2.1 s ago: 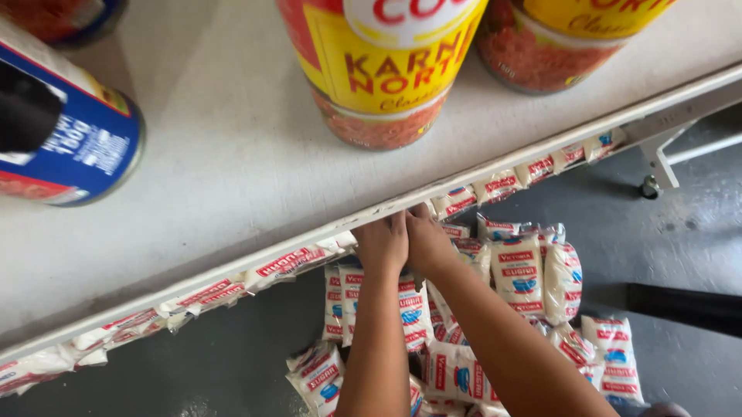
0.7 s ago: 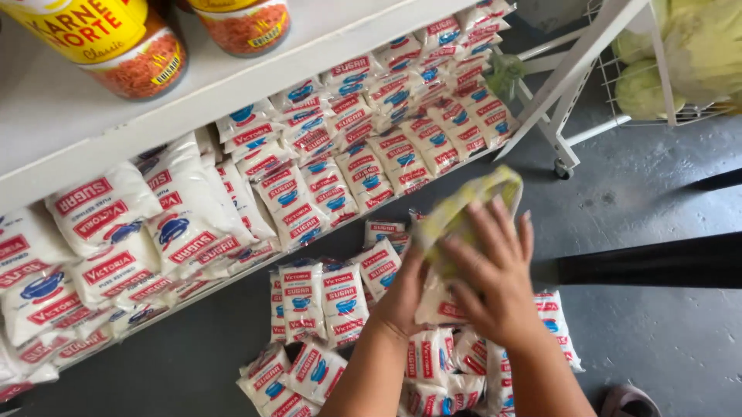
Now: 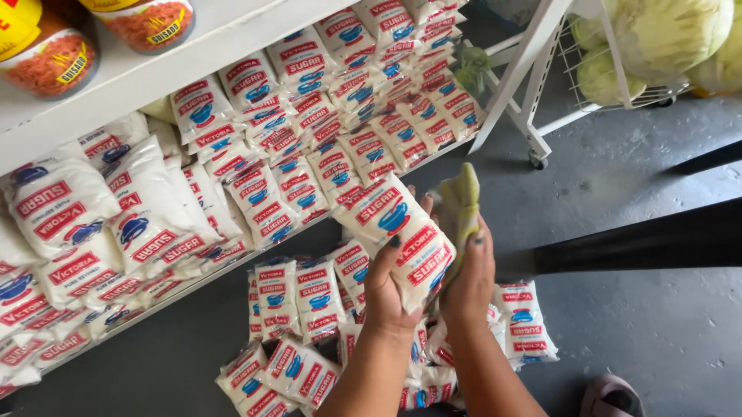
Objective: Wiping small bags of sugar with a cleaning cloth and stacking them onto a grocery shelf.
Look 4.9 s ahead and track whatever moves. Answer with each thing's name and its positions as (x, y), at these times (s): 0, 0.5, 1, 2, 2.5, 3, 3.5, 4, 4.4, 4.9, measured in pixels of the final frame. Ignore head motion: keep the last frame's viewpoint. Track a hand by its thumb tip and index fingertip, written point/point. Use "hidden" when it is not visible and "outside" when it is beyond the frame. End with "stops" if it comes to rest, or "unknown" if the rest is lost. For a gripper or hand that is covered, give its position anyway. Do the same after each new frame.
yellow-green striped cleaning cloth: (459, 214) (461, 222) (537, 205) (418, 163) (416, 157) (444, 130) (406, 159) (400, 242) (388, 206) (366, 355)
small Victoria sugar bag: (397, 237) (414, 237) (386, 227) (423, 220) (404, 245) (430, 167) (458, 216) (403, 190) (359, 199) (301, 274)
left hand: (402, 243)/(401, 202) (446, 262)/(406, 220) (406, 230)/(389, 200) (439, 257)/(422, 222) (398, 236)/(381, 230) (426, 146)/(412, 123) (448, 161)/(418, 138) (443, 185)/(393, 153) (374, 216)/(311, 149) (262, 280)/(296, 262)
right hand: (472, 240)/(465, 207) (486, 237)/(460, 226) (588, 216)/(572, 184) (457, 113)/(455, 160) (439, 119)/(409, 125) (458, 172)/(449, 114) (432, 197)/(413, 184) (452, 298)/(421, 272) (388, 282)/(384, 223) (335, 325)/(323, 304)

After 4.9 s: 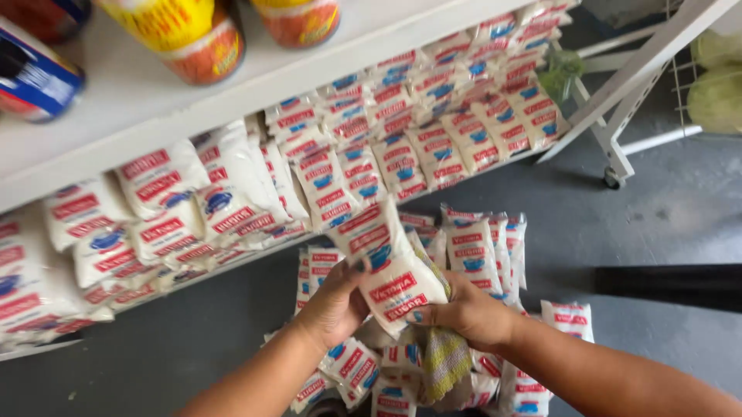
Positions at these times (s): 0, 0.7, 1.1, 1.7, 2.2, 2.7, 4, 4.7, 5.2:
yellow-green striped cleaning cloth: (445, 353) (391, 266) (421, 285) (398, 229) (398, 226) (403, 227) (390, 278) (378, 291) (436, 325)
small Victoria sugar bag: (388, 266) (358, 254) (358, 248) (364, 164) (362, 164) (365, 182) stops
small Victoria sugar bag: (374, 286) (374, 286) (374, 286) (374, 286) (374, 286) (374, 286) (348, 272) (356, 270) (364, 274)
left hand: (362, 269)/(383, 253) (365, 255)/(364, 252) (376, 266)/(373, 247) (362, 177)/(333, 145) (377, 195)/(354, 161) (383, 215)/(371, 169) (350, 271)/(335, 250) (362, 280)/(355, 262) (359, 272)/(353, 257)
right hand: (417, 320)/(404, 298) (386, 298)/(390, 274) (437, 276)/(430, 257) (393, 192)/(398, 170) (384, 198)/(387, 171) (403, 211)/(399, 182) (389, 304)/(400, 275) (372, 320)/(382, 283) (425, 307)/(416, 303)

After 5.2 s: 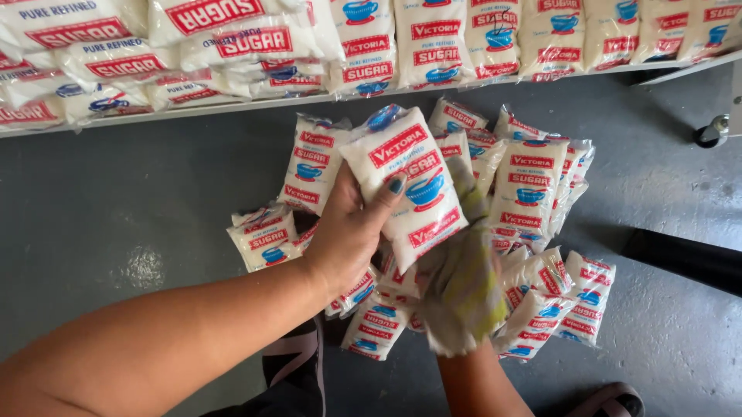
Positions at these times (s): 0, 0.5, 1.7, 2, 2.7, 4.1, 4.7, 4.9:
yellow-green striped cleaning cloth: (466, 278) (429, 276) (485, 265) (549, 271) (543, 253) (382, 297) (414, 251) (487, 249)
small Victoria sugar bag: (406, 188) (407, 191) (434, 284) (451, 291) (478, 270) (428, 230) (405, 200) (434, 205)
left hand: (401, 183)/(389, 157) (418, 189)/(410, 165) (453, 288)/(460, 274) (448, 291)/(446, 283) (475, 262)/(473, 249) (393, 178)/(449, 190) (406, 175)/(424, 203) (416, 207)/(419, 200)
right hand: (460, 253)/(444, 242) (418, 259)/(432, 240) (494, 245)/(504, 260) (596, 257)/(554, 212) (540, 229)/(544, 229) (442, 393)/(378, 330) (397, 282)/(415, 245) (473, 249)/(489, 229)

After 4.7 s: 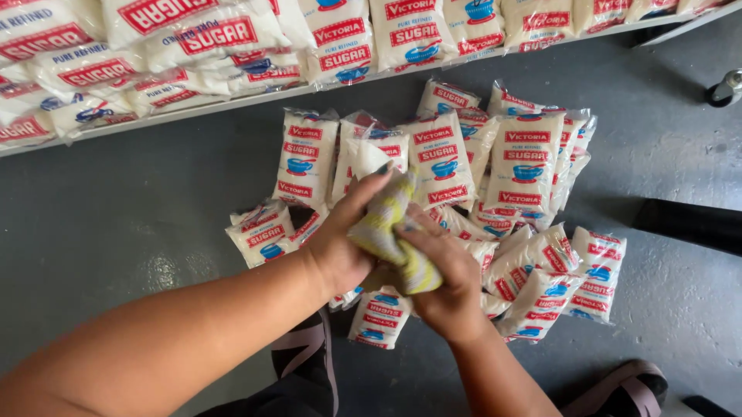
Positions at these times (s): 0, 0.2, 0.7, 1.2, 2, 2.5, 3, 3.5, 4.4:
yellow-green striped cleaning cloth: (394, 237) (472, 230) (466, 191) (467, 205) (470, 101) (548, 216) (701, 327) (694, 155) outside
small Victoria sugar bag: (373, 185) (407, 189) (364, 158) (413, 144) outside outside (521, 18) stops
small Victoria sugar bag: (533, 262) (533, 262) (533, 262) (533, 262) (533, 262) (533, 262) (533, 262) (565, 295) (553, 318)
left hand: (378, 161)/(401, 189) (388, 192)/(397, 186) (378, 153)/(382, 160) (398, 134)/(414, 129) outside (524, 43)/outside (509, 265)/(540, 251) (603, 349)/(606, 310) (571, 327)/(570, 309)
right hand: (380, 269)/(394, 231) (457, 231)/(473, 210) (424, 254)/(506, 199) (478, 213)/(469, 173) (509, 42)/(501, 57) (538, 174)/(545, 148) (725, 316)/outside (735, 164)/outside outside

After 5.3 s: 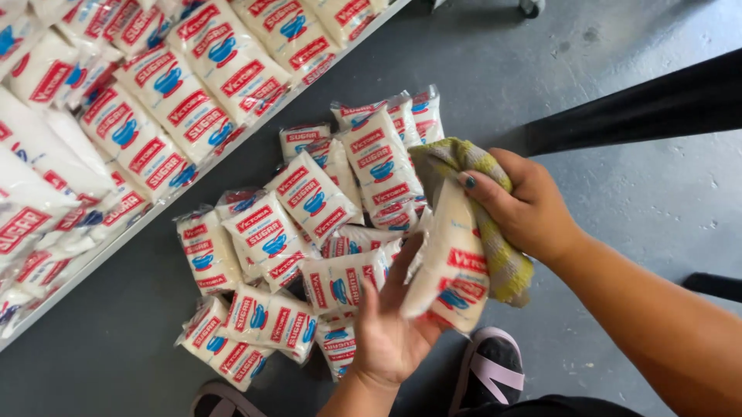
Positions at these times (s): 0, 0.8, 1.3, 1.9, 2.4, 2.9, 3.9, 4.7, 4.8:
yellow-green striped cleaning cloth: (487, 214) (476, 218) (590, 202) (423, 234) (490, 184) (380, 264) (461, 236) (357, 254) (371, 220)
small Victoria sugar bag: (450, 261) (446, 325) (443, 272) (421, 278) (444, 271) (375, 239) (385, 232) (384, 298) (392, 284)
left hand: (365, 279)/(422, 234) (412, 307)/(484, 266) (428, 288)/(435, 241) (420, 262)/(424, 223) (448, 297)/(447, 258) (332, 241)/(371, 217) (360, 252)/(357, 216) (335, 253)/(373, 214) (343, 256)/(387, 224)
right hand: (471, 183)/(469, 190) (486, 157)/(475, 185) (650, 206)/(600, 131) (437, 280)/(408, 223) (510, 187)/(511, 142) (398, 342)/(364, 305) (436, 262)/(449, 225) (373, 312)/(360, 242) (386, 270)/(368, 202)

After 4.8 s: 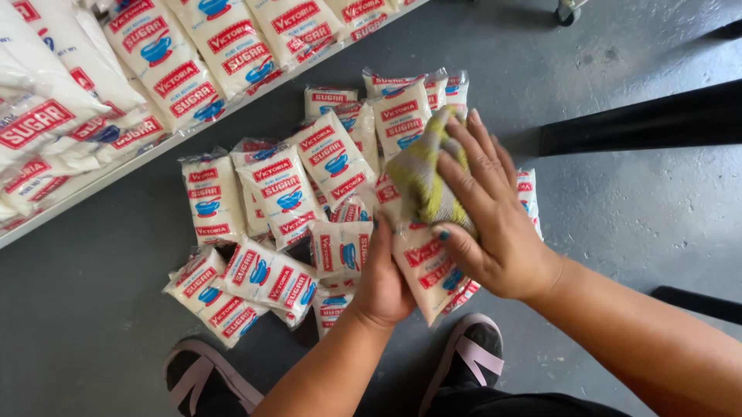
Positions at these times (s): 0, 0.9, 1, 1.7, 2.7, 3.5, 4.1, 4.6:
yellow-green striped cleaning cloth: (431, 174) (538, 144) (514, 164) (438, 200) (478, 116) (503, 207) hidden hidden
small Victoria sugar bag: (427, 249) (457, 231) (458, 234) (407, 50) outside outside hidden hidden
small Victoria sugar bag: (343, 251) (343, 251) (343, 251) (343, 251) (343, 251) (416, 233) hidden hidden
left hand: (378, 217)/(423, 194) (464, 263)/(472, 227) (465, 265)/(474, 230) (415, 60)/(395, 46) (387, 60)/(398, 18) (405, 270)/(409, 207) outside unknown
right hand: (437, 227)/(432, 154) (558, 131)/(549, 115) (522, 181)/(504, 138) (424, 137)/(416, 144) (490, 54)/(475, 68) (513, 197)/(495, 169) unknown

